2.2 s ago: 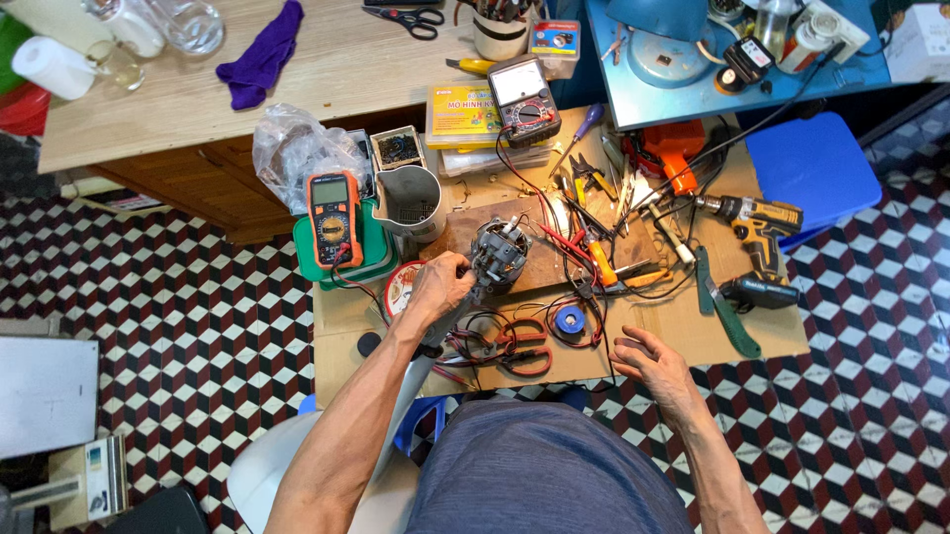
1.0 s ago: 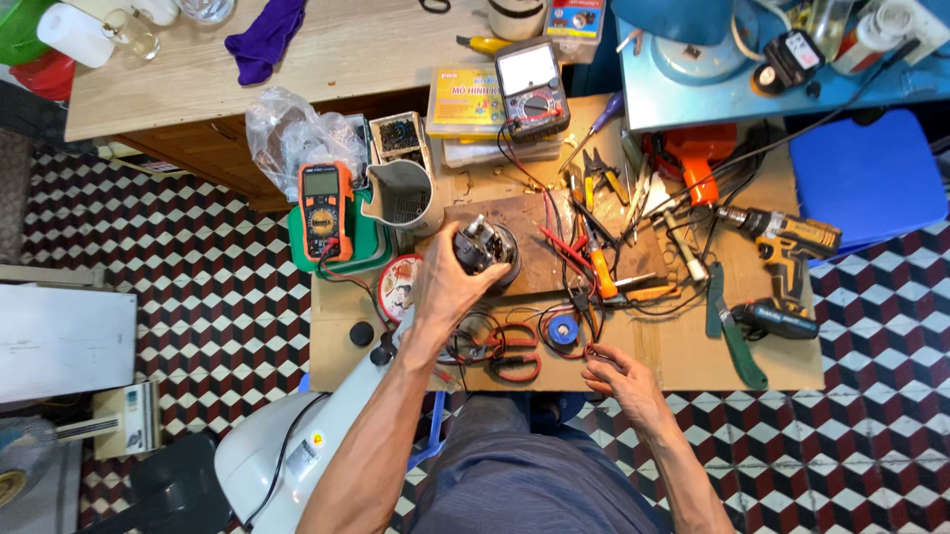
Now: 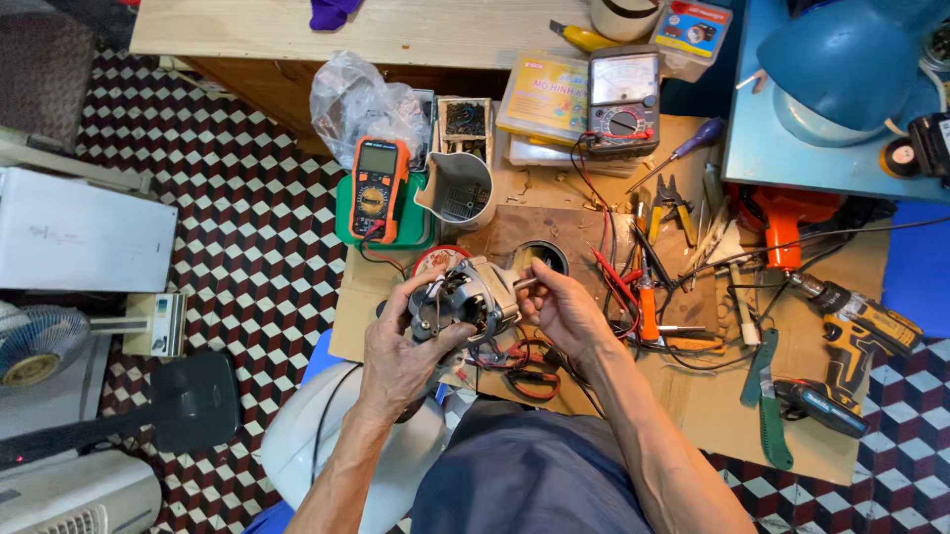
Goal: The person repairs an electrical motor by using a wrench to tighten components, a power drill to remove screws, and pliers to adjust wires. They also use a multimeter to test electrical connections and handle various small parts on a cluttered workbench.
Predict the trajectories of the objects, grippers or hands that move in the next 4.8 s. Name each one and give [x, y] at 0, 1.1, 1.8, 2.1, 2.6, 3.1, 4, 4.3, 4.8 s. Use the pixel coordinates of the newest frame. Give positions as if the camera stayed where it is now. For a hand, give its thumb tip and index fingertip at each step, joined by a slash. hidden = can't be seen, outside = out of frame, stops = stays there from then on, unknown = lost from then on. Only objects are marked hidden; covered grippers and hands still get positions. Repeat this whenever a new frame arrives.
white stand fan with exposed motor: [472, 300] [133, 521] outside [76, 530] [65, 531] outside [121, 506] [152, 471] [180, 451]
left hand: [471, 332]/[440, 273] outside outside outside/[24, 527] outside outside outside [156, 521]/[146, 493] [182, 489]/[179, 473]
right hand: [540, 260]/[524, 277] [184, 373]/[212, 384] [85, 449]/[117, 456] [112, 455]/[143, 458] [138, 442]/[166, 449] [144, 454]/[167, 457] [161, 396]/[217, 425] [163, 391]/[208, 397] [196, 357]/[255, 373]

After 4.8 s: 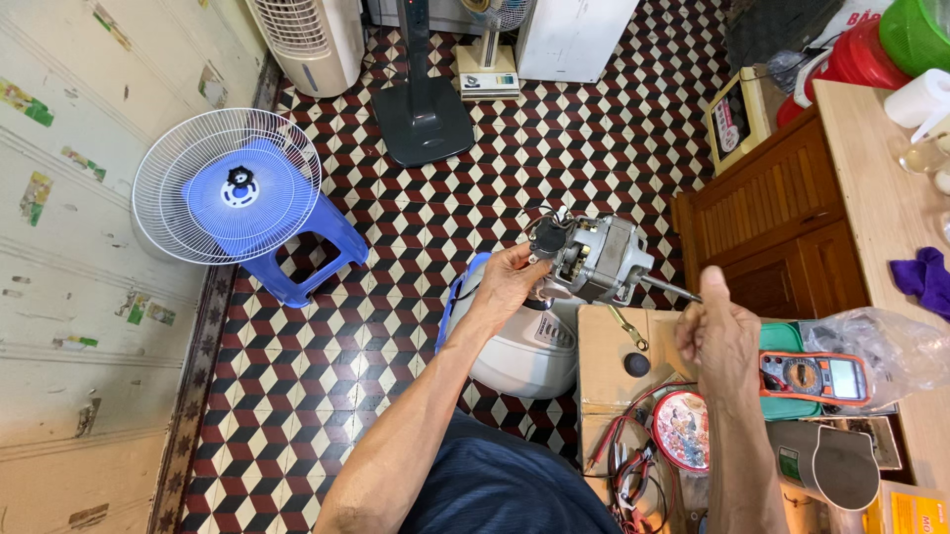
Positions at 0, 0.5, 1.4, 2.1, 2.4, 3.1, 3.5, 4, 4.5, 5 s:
white stand fan with exposed motor: [597, 260] [587, 250] [522, 229] [543, 264] [683, 400] [845, 514] [829, 528] [809, 499] outside [788, 490]
left hand: [552, 262]/[561, 252] [541, 257]/[550, 255] [500, 258]/[507, 228] [498, 298]/[519, 276] [534, 324]/[569, 285] [650, 383]/[697, 352] [645, 395]/[691, 361] [642, 381]/[682, 349] [656, 425]/[699, 388] [744, 464]/[751, 452]
right hand: [716, 280]/[696, 323] [705, 279]/[685, 305] [533, 235]/[577, 140] [555, 273]/[602, 219] [659, 407]/[758, 382] [810, 529]/[880, 518] outside [784, 530]/[853, 533] outside outside

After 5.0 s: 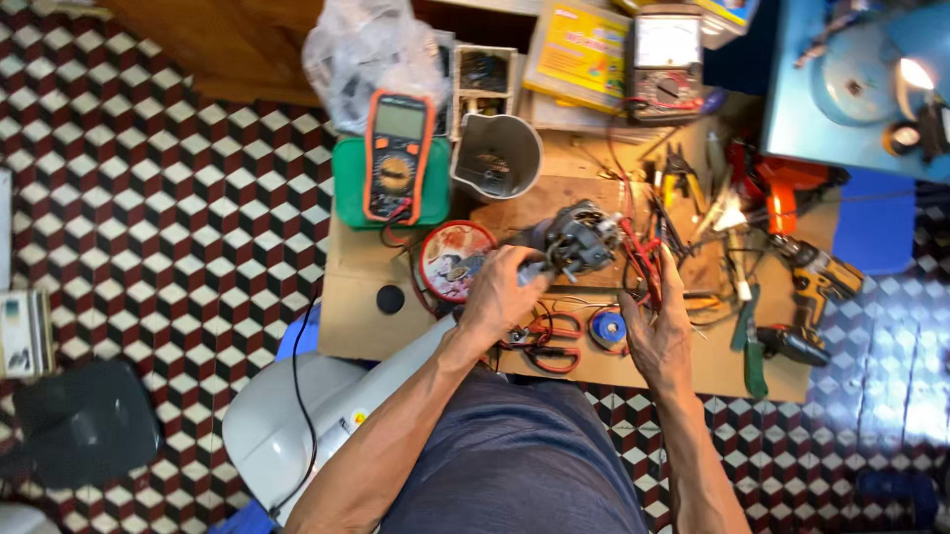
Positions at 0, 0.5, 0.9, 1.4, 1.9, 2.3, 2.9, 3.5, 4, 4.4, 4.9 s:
white stand fan with exposed motor: [579, 240] [588, 237] [584, 226] [580, 234] [587, 215] [584, 215] [583, 213] [584, 235] [580, 235] [589, 226] [580, 233]
left hand: [548, 277]/[538, 255] [557, 267]/[548, 256] [558, 251]/[544, 240] [553, 258]/[541, 250] [554, 249]/[544, 241] [553, 244]/[543, 235] [556, 247]/[542, 234] [553, 262]/[547, 256] [541, 256]/[537, 251] [554, 248]/[541, 236] [543, 253]/[537, 247]
right hand: [622, 300]/[664, 249] [663, 347]/[686, 321] [731, 303]/[736, 298] [680, 249]/[670, 238] [624, 217]/[624, 203] [629, 222]/[625, 210] [634, 221]/[632, 211] [726, 271]/[729, 257] [675, 342]/[674, 332] [613, 366]/[615, 351] [565, 360]/[565, 341]

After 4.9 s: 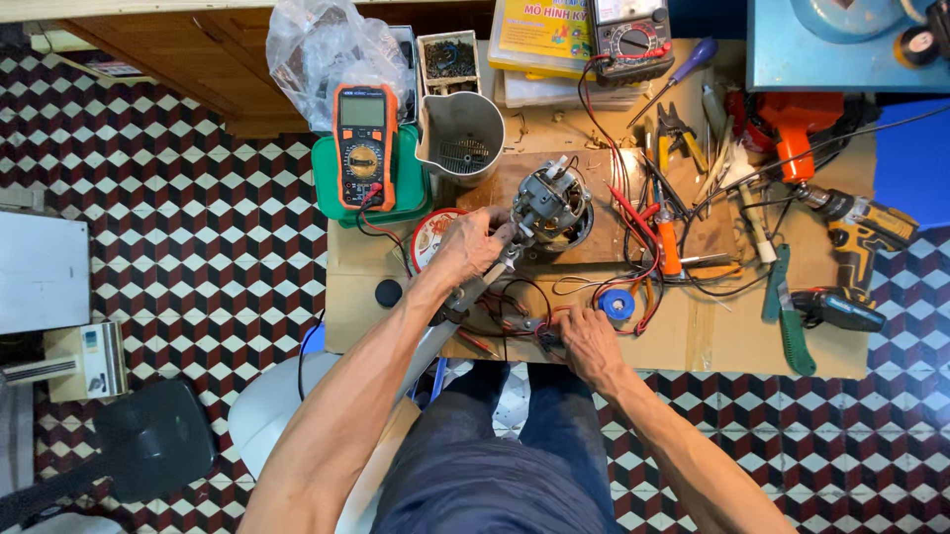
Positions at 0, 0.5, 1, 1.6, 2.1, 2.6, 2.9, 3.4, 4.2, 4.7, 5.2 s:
red-handled scissors: [537, 328] [636, 369] [579, 307] [564, 263] [559, 257] stops
left hand: [512, 228]/[511, 225] [520, 220]/[517, 214] [506, 219]/[516, 213] [497, 224]/[512, 205] [496, 225]/[516, 206] [497, 219]/[510, 204] [506, 220]/[518, 204] [504, 225]/[521, 208] [506, 225]/[516, 212] stops
right hand: [568, 341]/[567, 321] [644, 417]/[640, 401] [573, 348]/[604, 323] [551, 294]/[596, 264] [543, 284]/[588, 251] [535, 285]/[581, 256] [532, 285]/[583, 255] [544, 287]/[586, 254] [548, 289]/[584, 249] [546, 294]/[587, 259] [535, 280]/[579, 243]

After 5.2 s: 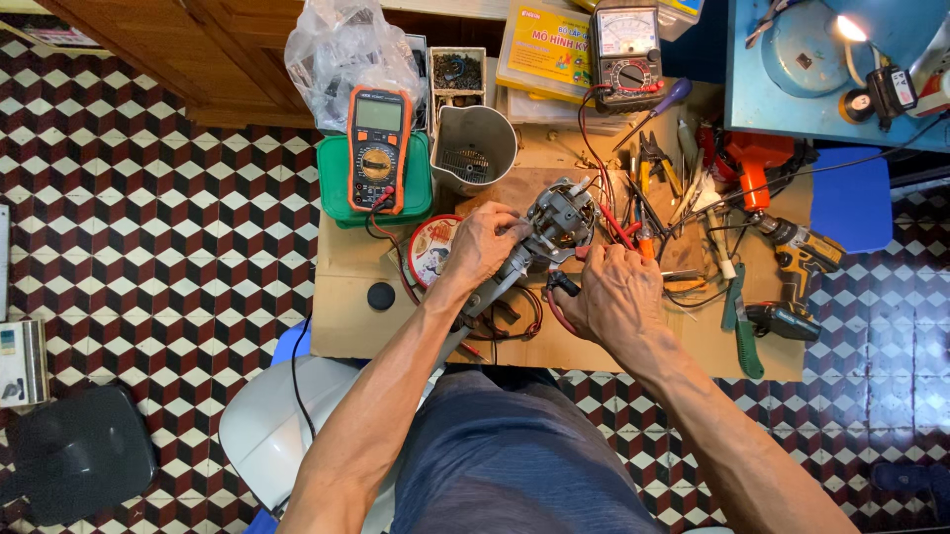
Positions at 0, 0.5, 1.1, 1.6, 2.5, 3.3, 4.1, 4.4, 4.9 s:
white stand fan with exposed motor: [560, 220] [557, 213] [556, 216] [557, 217] [555, 214] [557, 204] [563, 209] [561, 217] [563, 195]
red-handled scissors: [564, 267] [559, 260] [558, 261] [556, 263] [553, 257] [570, 265] [685, 283] [671, 260] [686, 269]
left hand: [526, 231]/[523, 227] [514, 230]/[519, 225] [522, 230]/[521, 226] [525, 229]/[521, 226] [528, 230]/[523, 224] [524, 223]/[520, 216] [580, 240]/[541, 176] [578, 250]/[537, 182] [582, 223]/[539, 171]
right hand: [550, 286]/[592, 253] [540, 285]/[588, 251] [540, 288]/[593, 252] [542, 289]/[598, 254] [558, 272]/[591, 254] [568, 295]/[603, 280] [671, 302]/[701, 311] [670, 288]/[686, 274] [769, 280]/[782, 280]

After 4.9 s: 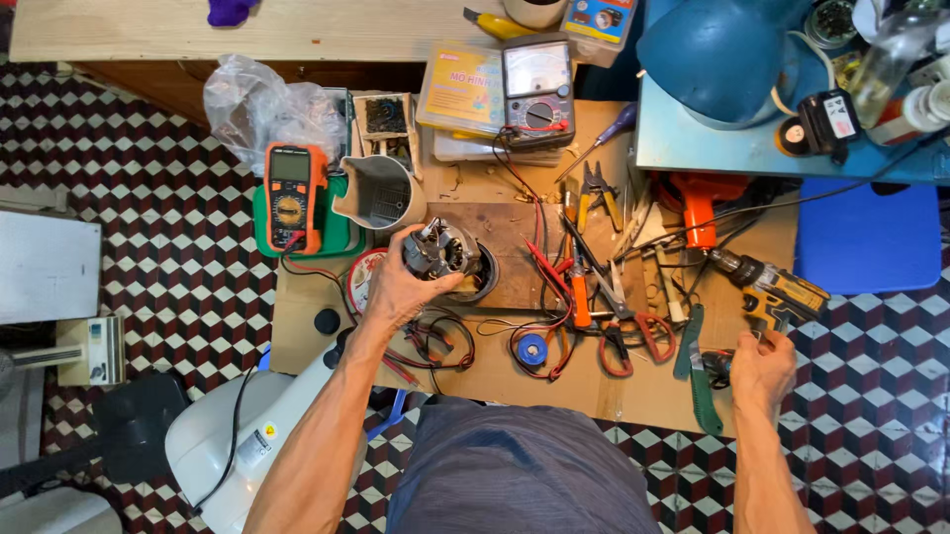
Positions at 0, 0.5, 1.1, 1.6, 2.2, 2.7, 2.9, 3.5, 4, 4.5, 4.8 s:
white stand fan with exposed motor: [438, 252] [429, 255] [413, 257] [406, 254] [379, 241] [364, 242] [380, 231] [387, 230] [382, 239] [400, 254] [392, 258]
yellow and black cordless drill: [775, 301] [761, 307] [787, 372] [732, 446] [525, 422] [534, 420] [529, 452] [487, 444] [495, 430] [528, 457] [535, 462]
left hand: [454, 280]/[417, 229] [451, 282]/[412, 232] [425, 282]/[402, 231] [398, 261]/[397, 237] [366, 245]/[369, 224] [328, 231]/[360, 226] [344, 209]/[386, 213] [349, 201]/[396, 218] [335, 209]/[394, 228] [377, 251]/[381, 232] [403, 272]/[379, 232]
right hand: [743, 335]/[766, 334] [727, 328]/[760, 331] [743, 397]/[777, 392] [673, 444]/[716, 445] [496, 421]/[507, 412] [504, 413]/[514, 407] [497, 442]/[511, 432] [460, 450]/[474, 430] [465, 436]/[472, 424] [501, 452]/[513, 432] [505, 454]/[517, 437]

